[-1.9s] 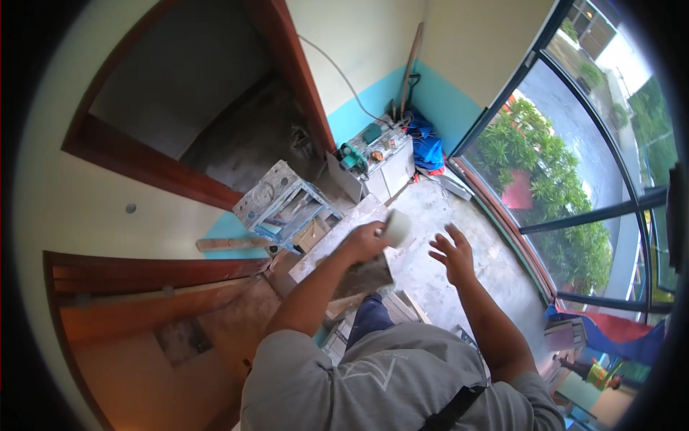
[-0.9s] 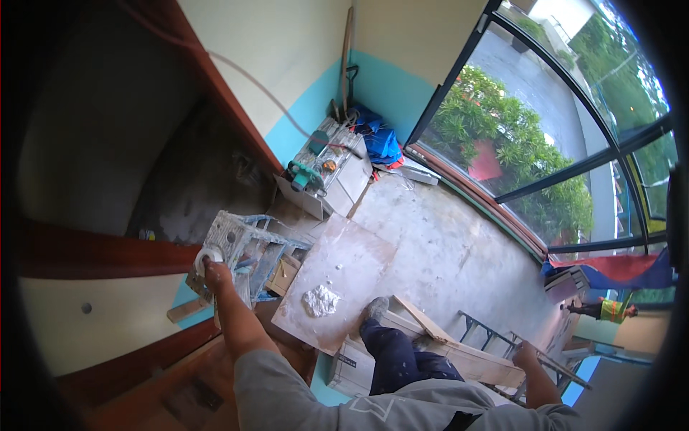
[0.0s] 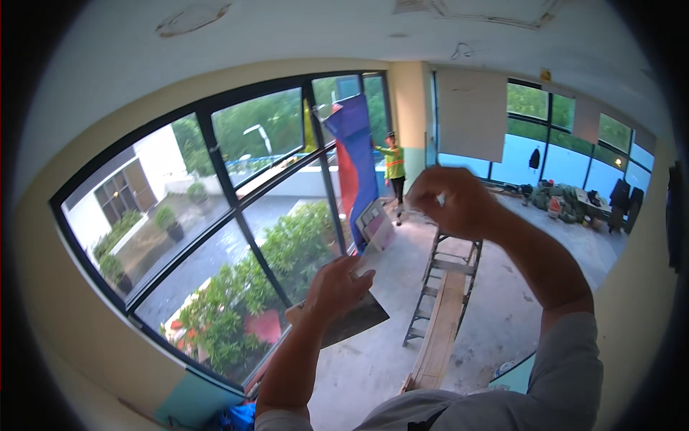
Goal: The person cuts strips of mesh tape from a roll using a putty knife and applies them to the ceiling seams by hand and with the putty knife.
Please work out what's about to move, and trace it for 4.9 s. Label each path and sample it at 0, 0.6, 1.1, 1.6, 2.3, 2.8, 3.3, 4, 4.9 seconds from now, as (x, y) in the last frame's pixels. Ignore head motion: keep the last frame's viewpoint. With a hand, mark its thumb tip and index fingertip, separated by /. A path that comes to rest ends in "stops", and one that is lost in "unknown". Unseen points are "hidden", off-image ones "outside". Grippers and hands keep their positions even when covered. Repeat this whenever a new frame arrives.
wide steel putty knife with wooden handle: (347, 316) (402, 159) (384, 15) outside outside outside outside outside (437, 6)
strip of mesh tape: (382, 232) (457, 57) outside outside outside outside outside outside outside
left hand: (373, 275)/(363, 261) (420, 110)/(420, 107) outside outside outside outside outside outside outside
right hand: (418, 204)/(418, 202) (561, 23)/(560, 20) unknown

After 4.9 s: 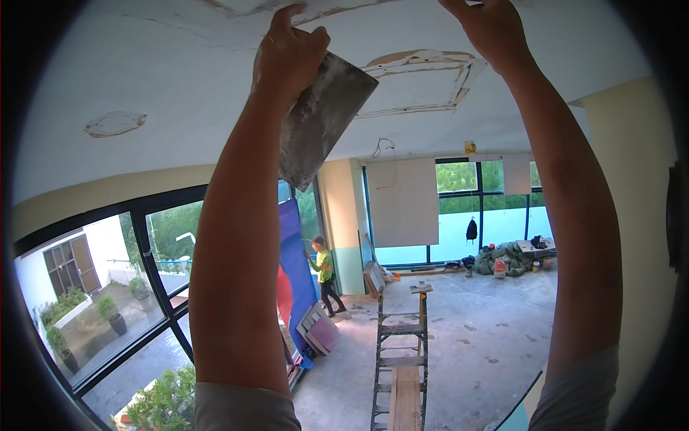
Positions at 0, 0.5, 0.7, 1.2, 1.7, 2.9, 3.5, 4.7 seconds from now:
wide steel putty knife with wooden handle: (321, 119) (276, 131) (267, 135) (287, 128) (293, 129) (257, 207) outside hidden
strip of mesh tape: (350, 4) (323, 11) (315, 14) outside outside (336, 2) hidden hidden
left hand: (325, 31)/(301, 16) (263, 54)/(249, 43) (256, 60)/(240, 51) (296, 41)/(282, 25) (309, 38)/(294, 22) (264, 124)/(258, 123) (263, 421)/(260, 424) unknown
right hand: outside (417, 1)/outside (426, 8)/(446, 7) (459, 8)/outside (497, 13)/(510, 2) (490, 23)/(505, 14) (411, 218)/(415, 230) outside

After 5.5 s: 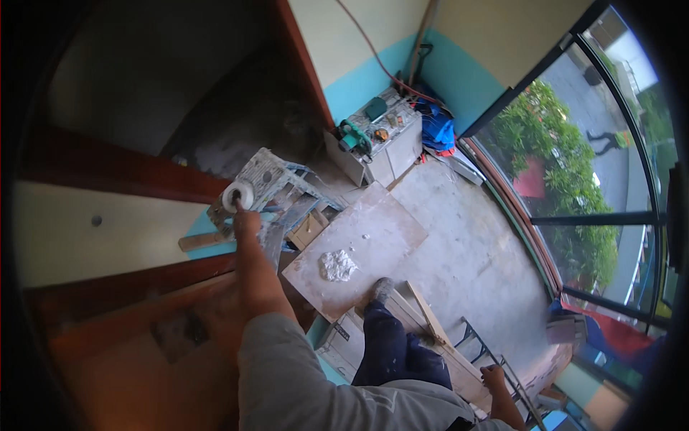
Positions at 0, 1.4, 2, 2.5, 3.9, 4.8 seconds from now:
roll of white mesh tape: (238, 197) outside hidden hidden hidden (534, 358)
wide steel putty knife with wooden handle: (223, 213) outside hidden hidden hidden (427, 374)
left hand: (252, 211)/(237, 200) outside/(521, 407) unknown
right hand: (481, 369)/(483, 373) (577, 374)/(578, 360) unknown

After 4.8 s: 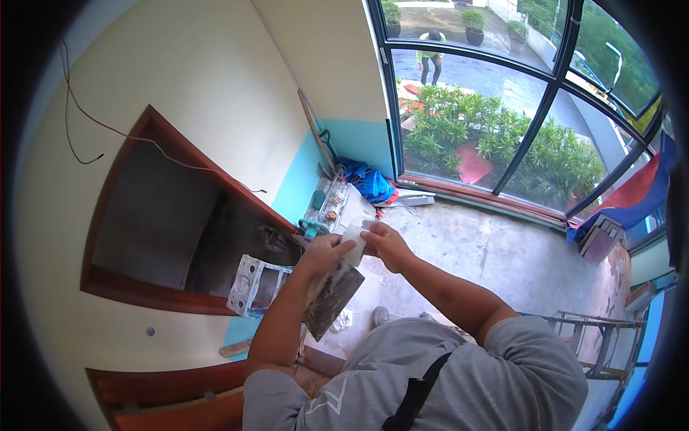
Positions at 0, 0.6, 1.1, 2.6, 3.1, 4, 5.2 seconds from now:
roll of white mesh tape: (353, 245) (363, 262) (372, 259) (381, 268) (375, 265) (321, 251) (239, 295)
wide steel putty knife with wooden handle: (329, 298) (317, 246) (331, 260) (334, 274) (324, 263) (311, 303) (246, 315)
left hand: (352, 243)/(347, 246) (262, 222)/(283, 217) (313, 252)/(318, 249) (349, 282)/(360, 269) (334, 271)/(343, 260) (311, 266)/(312, 258) (257, 294)/(254, 294)
right hand: (362, 233)/(358, 227) (366, 250)/(363, 232) (377, 251)/(375, 235) (382, 267)/(368, 238) (377, 266)/(366, 234) (321, 248)/(322, 225) (435, 273)/(431, 269)

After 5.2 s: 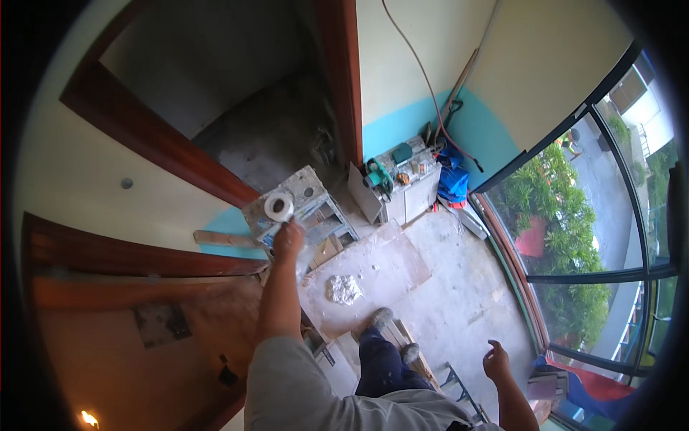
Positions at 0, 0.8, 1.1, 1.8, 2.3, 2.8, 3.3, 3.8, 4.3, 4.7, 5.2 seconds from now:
roll of white mesh tape: (279, 206) (288, 305) (311, 415) stops
wide steel putty knife with wooden handle: (273, 239) outside hidden hidden hidden hidden hidden hidden hidden hidden hidden
left hand: (305, 226)/(300, 222) outside/(418, 403) unknown

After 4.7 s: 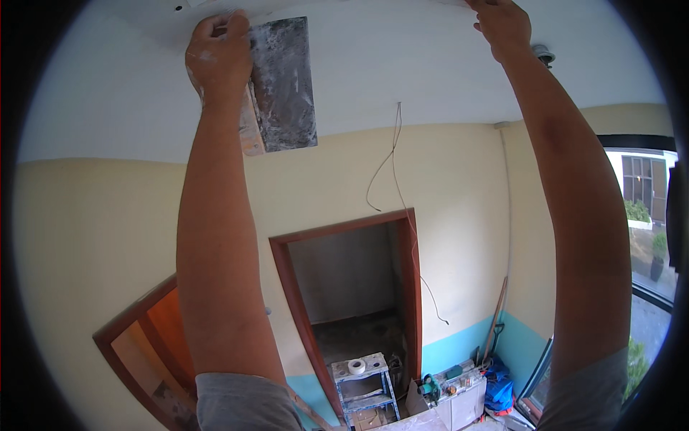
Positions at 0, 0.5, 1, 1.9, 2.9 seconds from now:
wide steel putty knife with wooden handle: (279, 85) (277, 85) (277, 86) (277, 84) (326, 134)
left hand: (243, 15)/(230, 21) (240, 13)/(225, 24) (243, 12)/(228, 20) (244, 8)/(228, 27) (354, 54)/(341, 47)
right hand: outside/(477, 9) outside/(479, 11) outside/(481, 7) outside outside

